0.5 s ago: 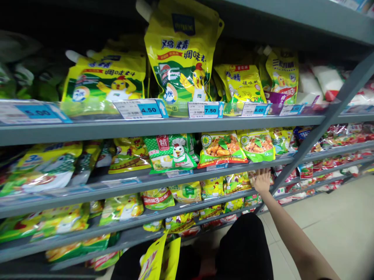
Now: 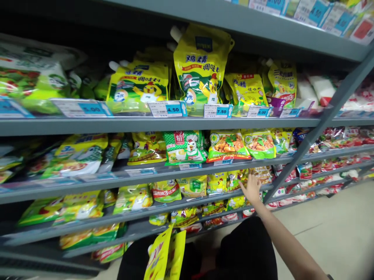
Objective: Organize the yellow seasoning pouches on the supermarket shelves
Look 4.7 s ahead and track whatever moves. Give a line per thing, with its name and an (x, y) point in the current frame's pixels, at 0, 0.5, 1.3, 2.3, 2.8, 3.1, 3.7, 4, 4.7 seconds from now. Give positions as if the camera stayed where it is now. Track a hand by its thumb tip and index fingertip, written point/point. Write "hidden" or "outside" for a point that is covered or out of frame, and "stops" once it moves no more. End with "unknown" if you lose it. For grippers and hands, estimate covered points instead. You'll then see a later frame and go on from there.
pair of yellow seasoning pouches with brown bottoms: hidden (167, 265) (218, 258) (253, 178) (240, 178) (239, 178) stops
right hand: (242, 182)/(248, 173) (231, 192)/(236, 183) (222, 267)/(219, 254) (256, 176)/(257, 172) (243, 169)/(245, 168) (242, 172)/(246, 172) (239, 188)/(241, 177) (240, 182)/(241, 171) (240, 184)/(239, 176)

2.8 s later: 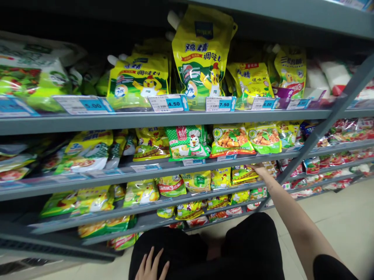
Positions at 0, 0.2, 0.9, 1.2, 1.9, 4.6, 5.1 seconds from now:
right hand: (247, 164)/(250, 163) (246, 168)/(251, 168) (243, 183)/(245, 172) (244, 177)/(245, 166) (244, 179)/(243, 172) unknown

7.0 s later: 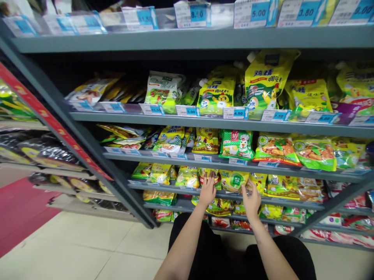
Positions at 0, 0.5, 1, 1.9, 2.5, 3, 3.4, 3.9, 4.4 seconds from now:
yellow spouted pouch with red band: (210, 177) (210, 177) (211, 177) (216, 200) (231, 240) (236, 236) (229, 232) (230, 233) (238, 238)
left hand: (213, 186)/(215, 173) (213, 187)/(213, 178) (211, 174)/(205, 166) (206, 197)/(203, 198) (228, 237)/(218, 230) (226, 226)/(225, 223) (220, 225)/(219, 222) (221, 227)/(220, 224) (227, 232)/(226, 230)
right hand: (243, 185)/(248, 181) (245, 187)/(248, 183) (231, 217)/(229, 207) (232, 201)/(229, 187) (244, 235)/(241, 233) (248, 240)/(244, 236) (247, 241)/(243, 233) (249, 241)/(247, 239) (263, 247)/(262, 255)

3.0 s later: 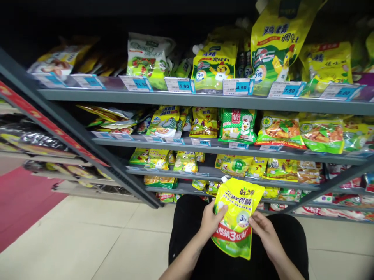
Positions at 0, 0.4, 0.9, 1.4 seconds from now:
right hand: (248, 220)/(244, 216) (247, 221)/(243, 214) (249, 220)/(246, 219) (262, 226)/(261, 232)

